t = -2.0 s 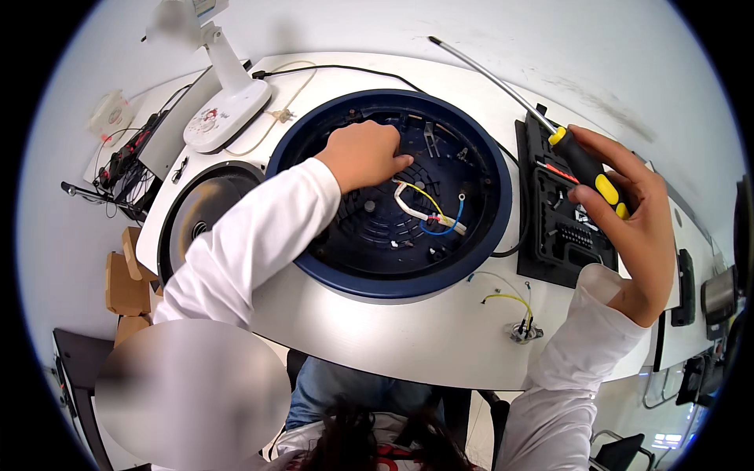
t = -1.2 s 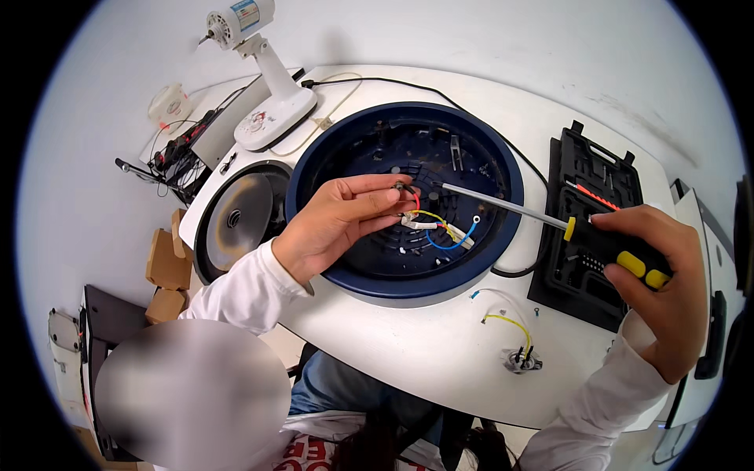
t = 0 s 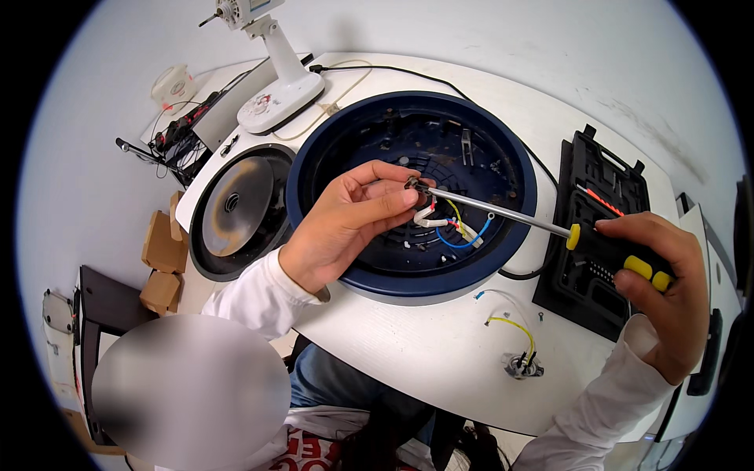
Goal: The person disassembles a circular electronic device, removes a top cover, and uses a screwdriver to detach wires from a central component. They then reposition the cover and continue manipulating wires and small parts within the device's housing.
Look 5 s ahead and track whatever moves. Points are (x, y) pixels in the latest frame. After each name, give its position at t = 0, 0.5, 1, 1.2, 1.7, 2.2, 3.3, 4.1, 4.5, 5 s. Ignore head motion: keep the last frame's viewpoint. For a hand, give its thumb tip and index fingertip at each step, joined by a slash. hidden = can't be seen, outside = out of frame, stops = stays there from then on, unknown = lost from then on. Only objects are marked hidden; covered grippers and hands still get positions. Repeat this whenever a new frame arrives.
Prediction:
black and yellow screwdriver: (574, 237) (571, 233) (583, 234) (579, 231) (580, 231) (584, 266) (580, 298) (599, 267) (596, 282) (596, 275)
small metal thermostat switch: hidden (414, 185) (425, 187) (422, 186) (421, 185) (422, 196) (422, 207) (424, 215) stops
white-sleeved bundle of coloured wires: hidden (438, 221) (442, 224) (440, 224) (440, 226) (444, 234) (448, 231) stops
right hand: (616, 290)/(612, 233) (622, 275)/(606, 229) (625, 288)/(617, 229) (617, 288)/(614, 226) (613, 294)/(615, 226) (622, 315)/(622, 266) (620, 336)/(613, 285) (614, 311)/(629, 269) (626, 335)/(629, 279) (619, 317)/(621, 257)

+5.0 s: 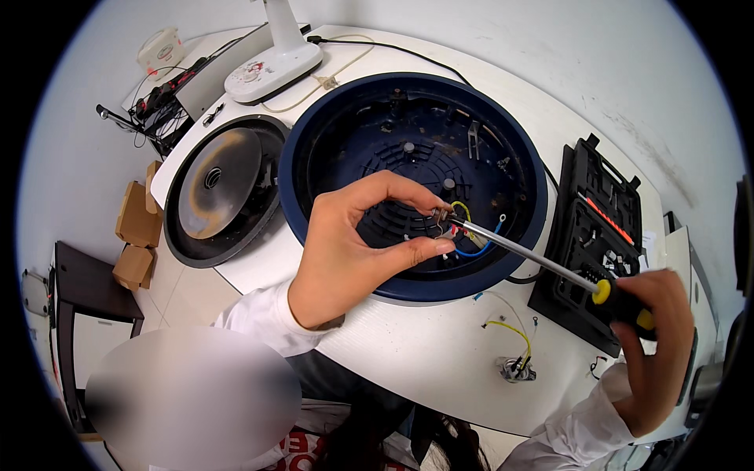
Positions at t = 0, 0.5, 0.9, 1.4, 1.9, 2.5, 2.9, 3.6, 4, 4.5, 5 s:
black and yellow screwdriver: (601, 291) (600, 288) (589, 295) (600, 288) (607, 282) (595, 275) (604, 281) (597, 282) (603, 268) (605, 262) (569, 297)
small metal thermostat switch: (442, 219) (444, 218) (444, 214) (444, 214) (452, 235) (447, 227) (458, 244) (458, 245) (458, 230) (453, 210) (436, 199)
left hand: (443, 257)/(433, 210) (439, 250)/(431, 205) (440, 249)/(432, 204) (436, 247)/(430, 203) (443, 270)/(445, 222) (447, 267)/(436, 214) (439, 247)/(448, 224) (443, 254)/(444, 231) (431, 236)/(440, 227) (428, 224)/(431, 192) (432, 219)/(433, 188)
right hand: (616, 332)/(630, 279) (617, 321)/(625, 269) (600, 333)/(605, 279) (606, 314)/(611, 274) (613, 307)/(616, 269) (598, 300)/(605, 257) (606, 308)/(616, 264) (601, 308)/(604, 266) (606, 290)/(613, 251) (608, 275)/(615, 239) (577, 324)/(572, 288)

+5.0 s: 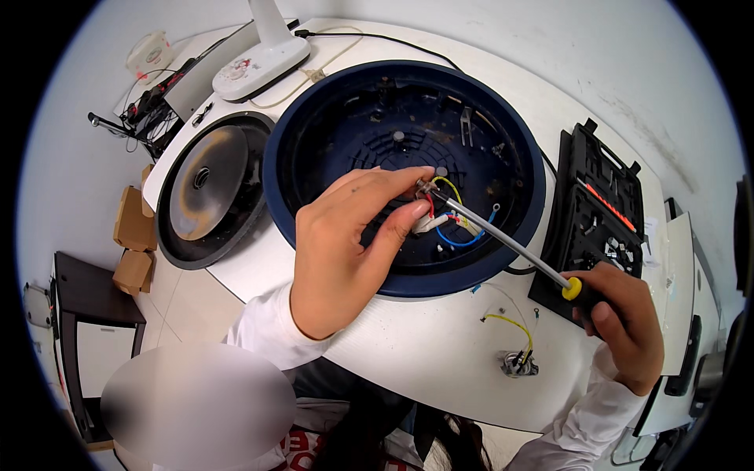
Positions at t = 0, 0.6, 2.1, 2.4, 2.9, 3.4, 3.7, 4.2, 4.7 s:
black and yellow screwdriver: (571, 288) (587, 289) (513, 215) (524, 223) (599, 354) (583, 360) (587, 370) (550, 397) (552, 395)
small metal thermostat switch: (425, 188) (449, 217) (477, 251) (481, 243) (578, 361) (573, 364) stops
white-sleeved bundle of coloured wires: (445, 219) (458, 231) (469, 215) (465, 225) (430, 209) stops
left hand: (422, 209)/(422, 176) (430, 228)/(435, 204) (438, 246)/(458, 234) (435, 239)/(450, 230) (414, 226)/(427, 161) (384, 306)/(394, 262) (376, 315)/(377, 266) (273, 337)/(274, 304) (277, 336)/(267, 307)
right hand: (581, 318)/(574, 279) (611, 299)/(581, 283) (476, 258)/(476, 235) (471, 258)/(489, 228) (574, 369)/(588, 362) (572, 371)/(586, 367) (573, 376)/(591, 367) (545, 409)/(569, 394) (551, 409)/(570, 394)

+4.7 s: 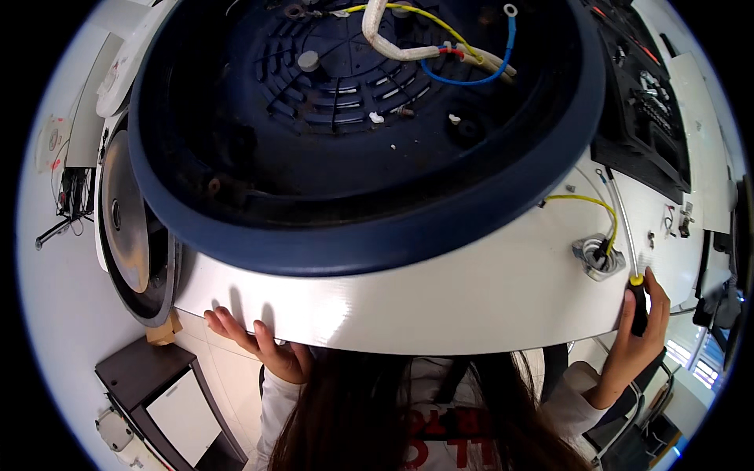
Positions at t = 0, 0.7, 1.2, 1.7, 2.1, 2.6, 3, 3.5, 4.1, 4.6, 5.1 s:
round black heating plate: (128, 219) (128, 219) (128, 219) (128, 219) (128, 219) (125, 225) (129, 220) (128, 216) (124, 222) (111, 234) (98, 241)
metal coil spring: (115, 213) (115, 213) (115, 213) (115, 213) (115, 213) (115, 213) (115, 213) (118, 209) (115, 212) (102, 223) (92, 229)
left hand: (292, 335)/(257, 319) (506, 380)/(533, 364) (411, 386)/(440, 403) (51, 151)/(40, 142) (47, 203)/(48, 196) (169, 243)/(126, 201) (175, 256)/(131, 214) (153, 253)/(123, 210) (158, 258)/(124, 213) (157, 272)/(123, 212) (132, 275)/(115, 215)

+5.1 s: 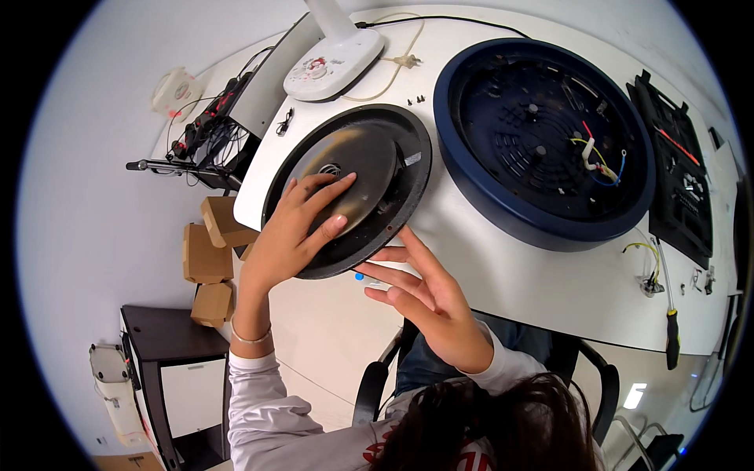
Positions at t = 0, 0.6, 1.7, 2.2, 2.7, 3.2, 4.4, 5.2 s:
round black heating plate: (344, 185) (288, 192) (252, 209) (255, 215) (280, 203) (287, 201) (287, 205) (344, 190)
metal coil spring: (330, 173) (327, 173) (331, 171) (332, 171) (339, 174) (338, 176) (332, 182) (301, 177)
left hand: (344, 230)/(349, 177) (311, 190)/(320, 152) (322, 164)/(313, 166) (323, 174)/(316, 171) (334, 184)/(329, 181) (334, 189)/(332, 185) (326, 193)/(325, 172) (245, 202)/(250, 202)
right hand: (393, 291)/(399, 222) (403, 285)/(408, 216) (408, 286)/(415, 221) (408, 289)/(413, 224) (411, 287)/(418, 221) (410, 288)/(418, 223) (408, 291)/(415, 227) (368, 281)/(385, 218)

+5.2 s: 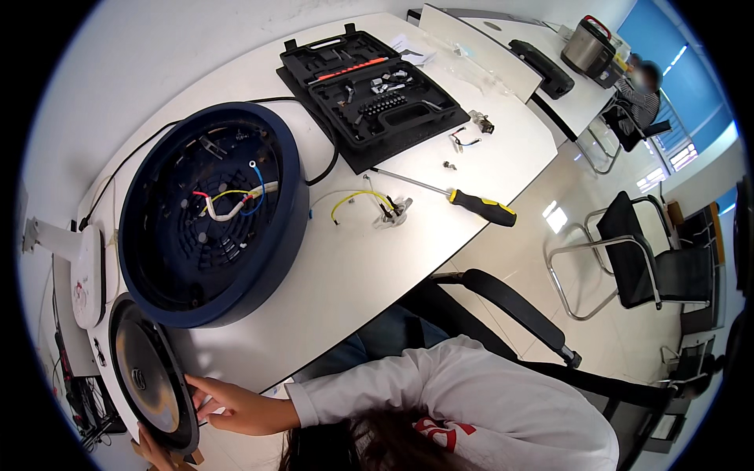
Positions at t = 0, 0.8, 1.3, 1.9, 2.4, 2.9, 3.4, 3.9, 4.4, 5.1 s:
round black heating plate: (150, 377) (150, 373) (164, 366) (159, 378) (150, 394) (149, 389) (223, 350) (228, 339) (219, 347) (213, 326)
metal coil spring: (139, 379) (139, 376) (152, 368) (149, 374) (136, 386) (129, 373) (213, 327) (221, 317) (195, 346) (186, 330)
left hand: (139, 423)/(142, 421) (141, 429)/(150, 434) (159, 424)/(161, 423) (163, 426)/(161, 423) (157, 447)/(152, 442) (133, 456)/(130, 426) (193, 440)/(181, 394) (235, 445)/(208, 392) (240, 456)/(205, 402) (215, 453)/(184, 405)
right hand: (212, 421)/(183, 372) (214, 417)/(188, 371) (233, 400)/(206, 358) (191, 368)/(194, 368) (184, 366)/(182, 358) (201, 334)/(190, 322) (299, 201)/(282, 220) (231, 301)/(199, 292) (232, 347)/(205, 351) (409, 119)/(384, 98)

